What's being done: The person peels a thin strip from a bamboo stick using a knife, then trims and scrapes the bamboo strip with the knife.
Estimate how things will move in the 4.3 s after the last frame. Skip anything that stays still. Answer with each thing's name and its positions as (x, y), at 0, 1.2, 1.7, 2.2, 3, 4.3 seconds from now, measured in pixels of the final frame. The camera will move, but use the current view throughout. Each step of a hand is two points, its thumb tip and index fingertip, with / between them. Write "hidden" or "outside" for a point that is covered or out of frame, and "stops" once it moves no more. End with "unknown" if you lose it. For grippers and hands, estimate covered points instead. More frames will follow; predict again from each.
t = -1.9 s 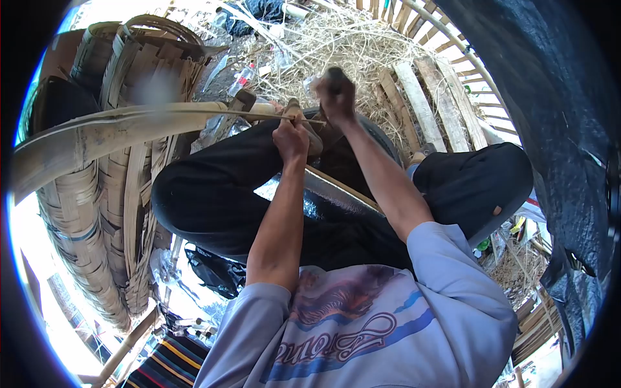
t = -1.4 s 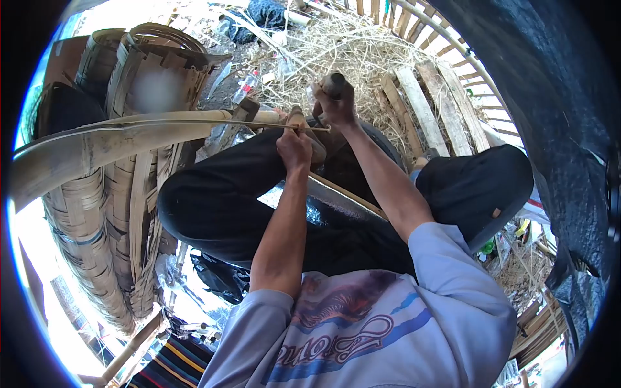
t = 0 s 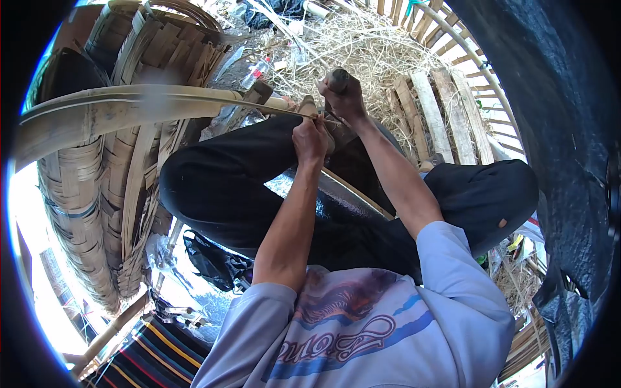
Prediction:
wooden-handled knife: (334, 99) (382, 102) (377, 95) (373, 97) (378, 100) (373, 104)
thin bamboo strip: (180, 95) (185, 86) (189, 86) (192, 86) (194, 78) (199, 78)
left hand: (321, 113)/(317, 117) (321, 115)/(314, 117) (314, 110)/(309, 111) (317, 111)/(311, 114) (313, 107)/(306, 109) (308, 102)/(304, 116)
right hand: (318, 86)/(326, 86) (382, 75)/(394, 82) (389, 62)/(398, 63) (381, 65)/(391, 65) (394, 67)/(403, 69) (388, 75)/(399, 79)

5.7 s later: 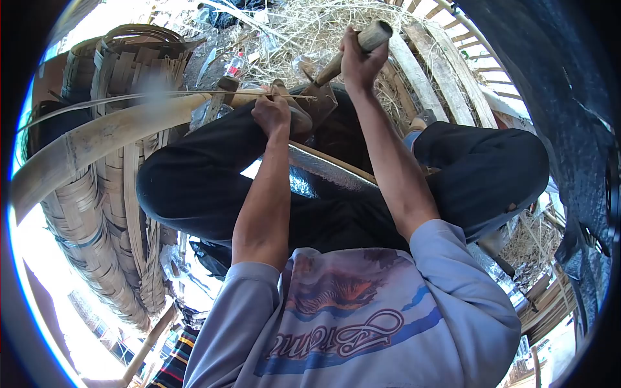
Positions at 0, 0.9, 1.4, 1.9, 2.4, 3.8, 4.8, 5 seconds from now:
wooden-handled knife: (336, 66) (326, 73) (325, 83) (334, 88) (339, 104) (336, 87) (336, 90) (340, 76)
thin bamboo strip: (165, 92) (165, 100) (165, 86) (156, 76) (134, 112) (148, 83) (154, 84) (155, 83)
left hand: (277, 85)/(273, 102) (277, 88)/(277, 103) (279, 89)/(276, 101) (284, 87)/(274, 97) (136, 96)/(176, 98) (151, 74)/(196, 80) (149, 77)/(194, 80) (146, 75)/(192, 77)
right hand: (346, 33)/(355, 37) (321, 42)/(332, 38) (313, 59)/(324, 55) (329, 73)/(335, 72) (335, 90)/(343, 92) (322, 71)/(328, 74) (321, 67)/(328, 72) (324, 61)/(332, 66)

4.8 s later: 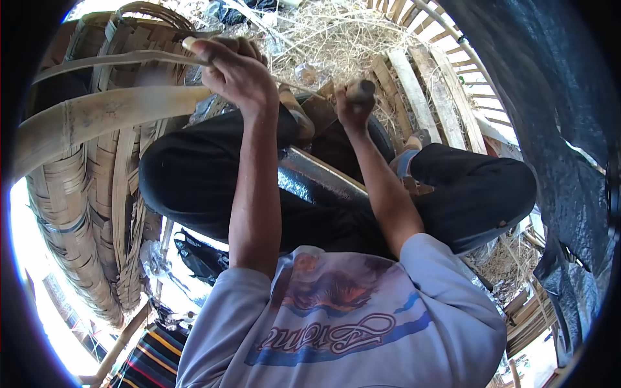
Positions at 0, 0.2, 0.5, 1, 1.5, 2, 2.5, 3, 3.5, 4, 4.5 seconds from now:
wooden-handled knife: (350, 103) (356, 89) (351, 100) (353, 80) (346, 102) (353, 69) (354, 62) (352, 76) (356, 84) (352, 83) (358, 81)
thin bamboo strip: (189, 60) (192, 59) (189, 64) (194, 60) (195, 59) (183, 74) (179, 79) (181, 76) (185, 74) (189, 72) (191, 66)
left hand: (188, 50)/(232, 66) (186, 47)/(231, 63) (181, 51)/(226, 66) (187, 47)/(229, 63) (195, 43)/(241, 64) (184, 61)/(227, 75) (174, 64)/(215, 75) (175, 62)/(218, 72) unknown
right hand: (339, 78)/(345, 84) (343, 72)/(350, 79) (345, 75)/(351, 79) (353, 62)/(361, 62) (335, 90)/(339, 89) (348, 52)/(355, 53) (355, 43)/(362, 42) (351, 59)/(356, 58) (348, 68)/(350, 73) (341, 65)/(346, 69) (349, 68)/(353, 73)

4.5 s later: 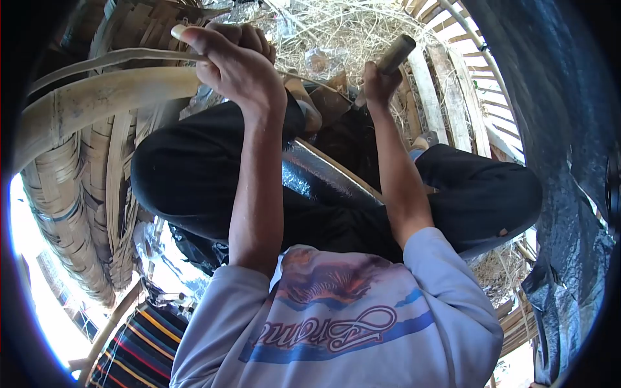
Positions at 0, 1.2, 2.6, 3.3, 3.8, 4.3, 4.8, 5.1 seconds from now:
wooden-handled knife: (375, 79) (366, 90) (428, 167) (427, 192) (472, 264) (475, 304) (480, 323) (474, 327)
thin bamboo strip: (191, 56) hidden outside (186, 19) (198, 19) (215, 14) (211, 17) (207, 24)
right hand: (368, 63)/(371, 68) (357, 78)/(361, 82) (405, 161)/(404, 149) (401, 212)/(401, 188) (437, 296)/(448, 263) (430, 336)/(438, 320) (436, 360)/(444, 334) (435, 363)/(439, 338)

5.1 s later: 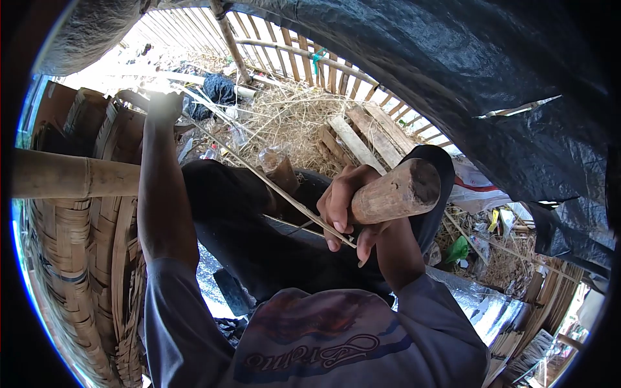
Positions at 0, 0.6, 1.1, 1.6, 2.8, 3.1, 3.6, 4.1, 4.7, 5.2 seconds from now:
wooden-handled knife: (364, 207) (372, 202) (362, 179) (363, 155) (313, 172) (329, 166) (315, 156) (224, 219) (296, 174) (293, 208)
thin bamboo strip: (196, 124) (190, 109) (193, 98) (195, 89) (202, 108) (169, 124) (134, 135) (220, 151) (244, 153) (239, 159)
left hand: (168, 82)/(165, 85) (166, 95)/(165, 93) (159, 69)/(172, 59) (174, 46)/(184, 40) (229, 161)/(235, 143) (177, 128)/(185, 110) (144, 159)/(151, 152) (232, 211)/(244, 202) (253, 216)/(262, 199) (244, 231)/(257, 220)
right hand: (368, 259)/(344, 227) (387, 248)/(366, 214) (349, 200)/(348, 177) (343, 152)/(356, 142) (283, 177)/(291, 159) (310, 143)/(321, 131) (314, 138)/(332, 126) (366, 289)/(370, 202) (366, 176)/(374, 153) (364, 257)/(369, 221)

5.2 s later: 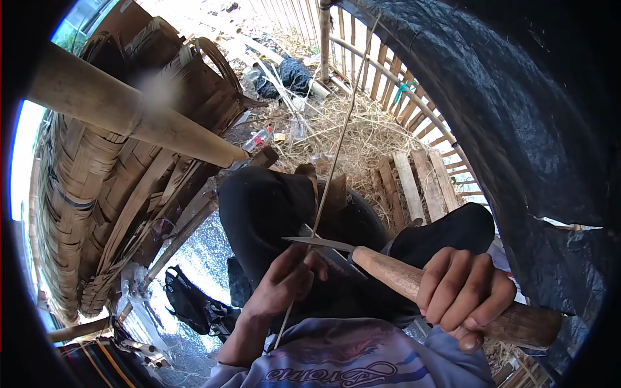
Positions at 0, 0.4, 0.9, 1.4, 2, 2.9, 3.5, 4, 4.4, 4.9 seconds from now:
wooden-handled knife: (408, 281) (391, 282) (377, 294) (396, 258) (380, 281) (369, 215) (383, 233) (379, 214) (383, 222) (401, 231)
thin bamboo strip: (330, 179) (338, 173) (343, 171) (353, 167) (333, 162) (353, 196) (348, 187) (363, 197) (356, 186) (352, 184)
left hand: (309, 257)/(323, 248) (327, 237)/(337, 222) (326, 230)/(343, 230) (339, 224)/(349, 231) (324, 206)/(332, 213) (339, 209)/(346, 217) (338, 208)/(346, 216) (348, 219)/(356, 221) stops
right hand: (456, 344)/(472, 319) (408, 365)/(429, 348) (375, 379)/(394, 362) (379, 325)/(396, 318) (375, 347)/(386, 338) (348, 252)/(356, 244) (362, 274)/(370, 267) (350, 254)/(356, 250) (356, 261)/(362, 255) (386, 262)/(396, 252)

